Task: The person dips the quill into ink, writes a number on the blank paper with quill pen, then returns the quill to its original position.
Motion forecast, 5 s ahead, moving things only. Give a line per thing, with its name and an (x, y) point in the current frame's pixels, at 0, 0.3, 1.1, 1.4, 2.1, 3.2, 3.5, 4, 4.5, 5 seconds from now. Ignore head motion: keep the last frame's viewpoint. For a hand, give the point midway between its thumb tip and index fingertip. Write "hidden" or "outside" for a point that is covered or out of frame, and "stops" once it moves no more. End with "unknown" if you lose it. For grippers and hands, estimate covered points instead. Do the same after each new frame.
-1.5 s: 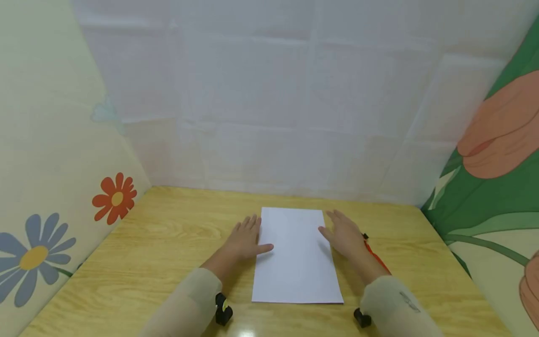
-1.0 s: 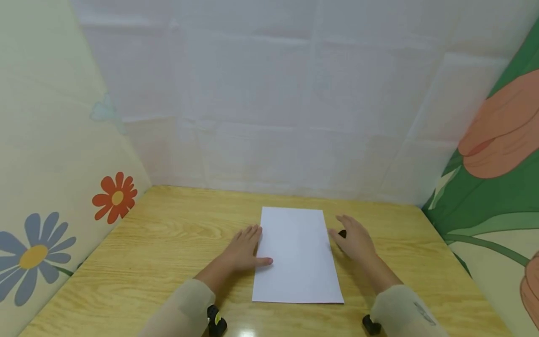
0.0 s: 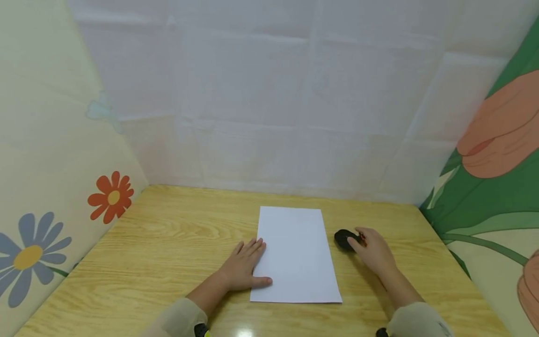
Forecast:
red feather quill pen: (378, 269) (378, 269) (378, 270) (378, 270) (378, 270) (373, 265) (370, 260) (365, 257) (352, 245) (349, 233)
right hand: (343, 233) (350, 236) (355, 243) (355, 243) (355, 244) (351, 236) (349, 230) (349, 226) (351, 218) (354, 222)

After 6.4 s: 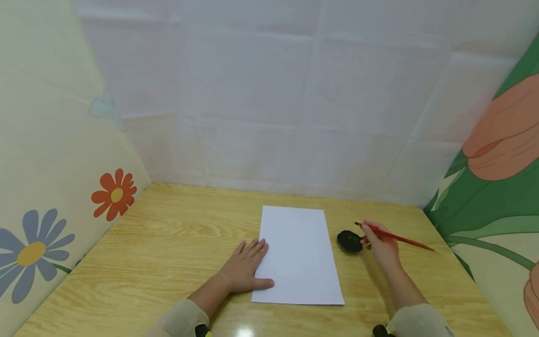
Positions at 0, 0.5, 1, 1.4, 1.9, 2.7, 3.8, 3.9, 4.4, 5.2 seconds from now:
red feather quill pen: (393, 237) (394, 246) (392, 246) (392, 242) (390, 240) (387, 241) (353, 226) (349, 224) (338, 219) (331, 216)
right hand: (352, 223) (351, 230) (349, 235) (347, 237) (345, 238) (345, 240) (314, 223) (311, 222) (303, 218) (301, 216)

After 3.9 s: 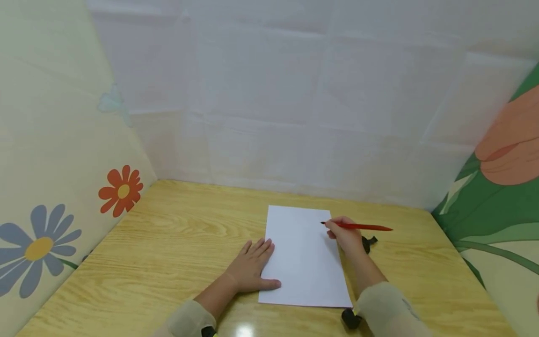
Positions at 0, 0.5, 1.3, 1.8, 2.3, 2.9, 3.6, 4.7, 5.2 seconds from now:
red feather quill pen: (357, 226) (345, 221) (338, 218) (336, 215) (334, 214) (333, 214) (331, 215) (328, 214) (327, 215)
right hand: (318, 223) (309, 219) (307, 217) (306, 216) (307, 216) (306, 218) (305, 218) (302, 219) (300, 220)

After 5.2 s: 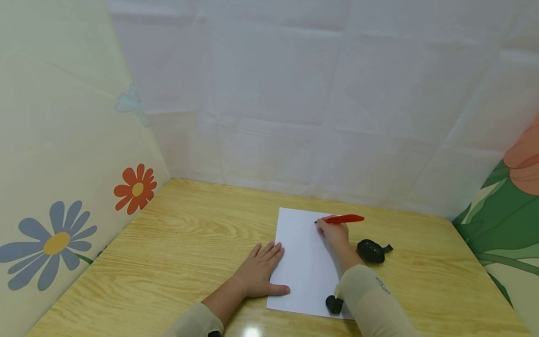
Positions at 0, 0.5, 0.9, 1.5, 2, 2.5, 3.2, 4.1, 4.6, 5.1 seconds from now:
red feather quill pen: (339, 220) (338, 220) (338, 220) (336, 221) (335, 222) (334, 222) (332, 224) (331, 224) stops
right hand: (311, 224) (310, 224) (308, 224) (306, 225) (304, 225) (302, 226) (301, 227) (299, 228) stops

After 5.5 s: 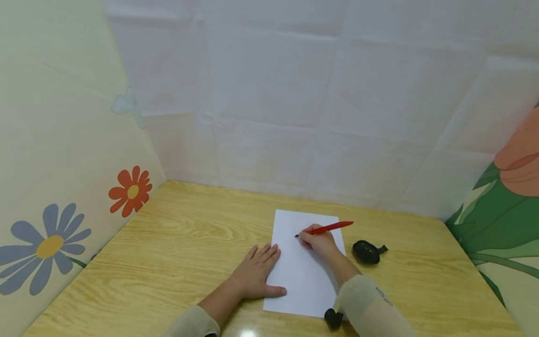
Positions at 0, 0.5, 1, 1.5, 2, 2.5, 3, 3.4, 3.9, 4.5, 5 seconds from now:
red feather quill pen: (324, 228) (324, 230) (324, 231) (323, 232) (322, 234) (322, 236) (322, 238) (321, 239) (320, 240) stops
right hand: (291, 233) (290, 235) (290, 237) (289, 239) (288, 242) (287, 244) (286, 247) (286, 248) (286, 251) (286, 254) (286, 257)

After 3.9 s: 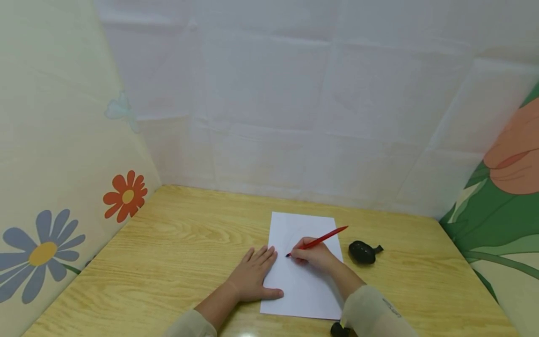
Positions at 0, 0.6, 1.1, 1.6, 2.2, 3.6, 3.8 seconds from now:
red feather quill pen: (317, 242) (317, 243) (317, 245) (318, 247) (319, 250) (321, 254) (322, 255)
right hand: (283, 253) (283, 256) (282, 259) (283, 262) (285, 266) (288, 273) (289, 274)

